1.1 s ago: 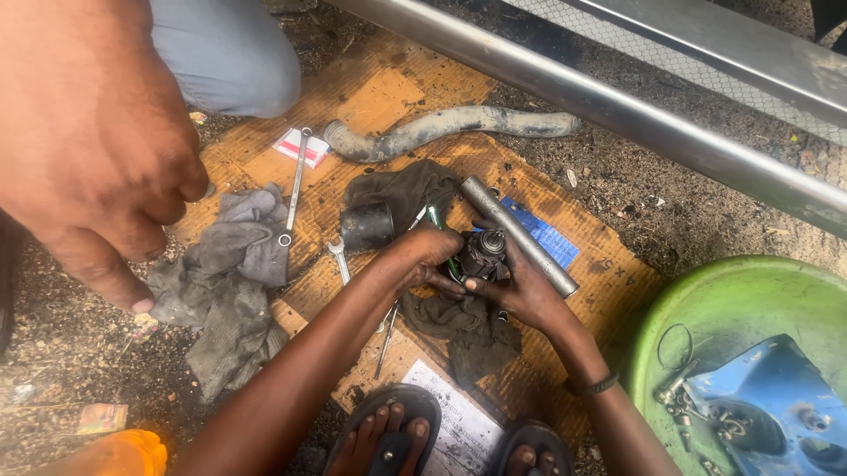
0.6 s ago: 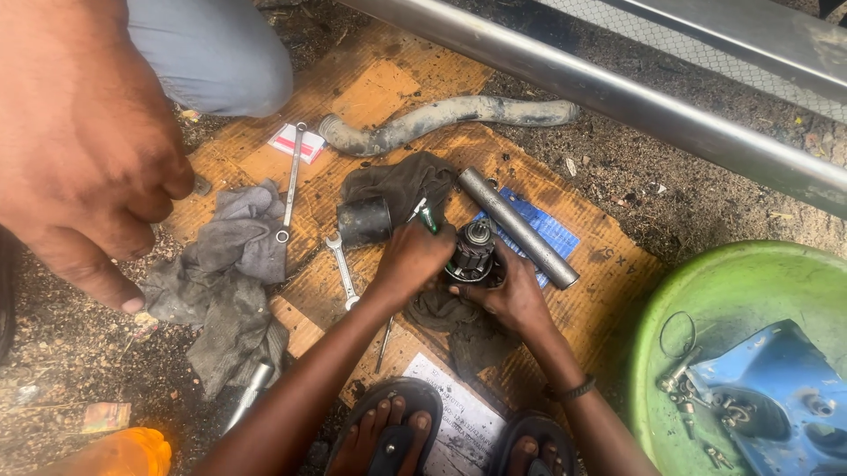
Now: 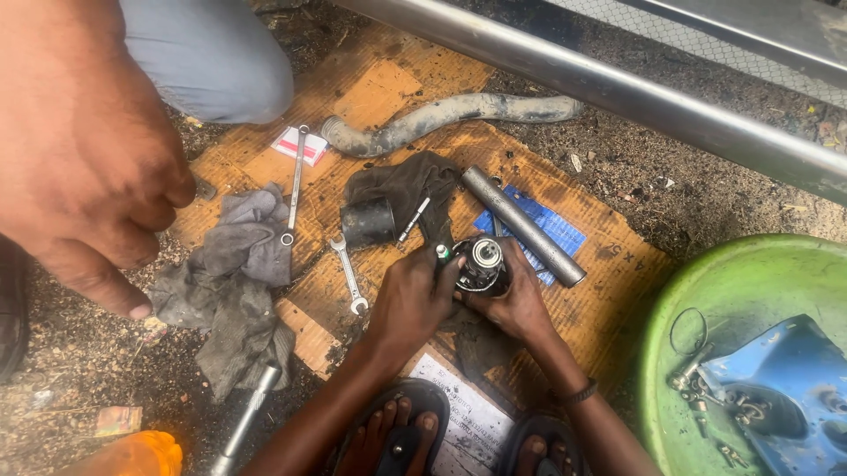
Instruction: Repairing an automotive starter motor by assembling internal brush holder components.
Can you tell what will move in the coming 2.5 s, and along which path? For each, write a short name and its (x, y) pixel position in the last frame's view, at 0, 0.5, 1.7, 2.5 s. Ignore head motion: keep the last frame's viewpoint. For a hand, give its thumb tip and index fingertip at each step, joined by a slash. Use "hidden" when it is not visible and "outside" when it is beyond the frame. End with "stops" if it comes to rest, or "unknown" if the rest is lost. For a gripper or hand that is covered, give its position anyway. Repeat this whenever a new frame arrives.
green-handled screwdriver: (447, 253) (403, 240) (424, 254) (442, 278)
left hand: (454, 257)/(450, 266) (401, 224)/(410, 233) (447, 245)/(435, 241) (456, 261)/(452, 271)
right hand: (456, 298)/(476, 240) (457, 297)/(498, 232) (452, 290)/(488, 235) (453, 287)/(486, 235)

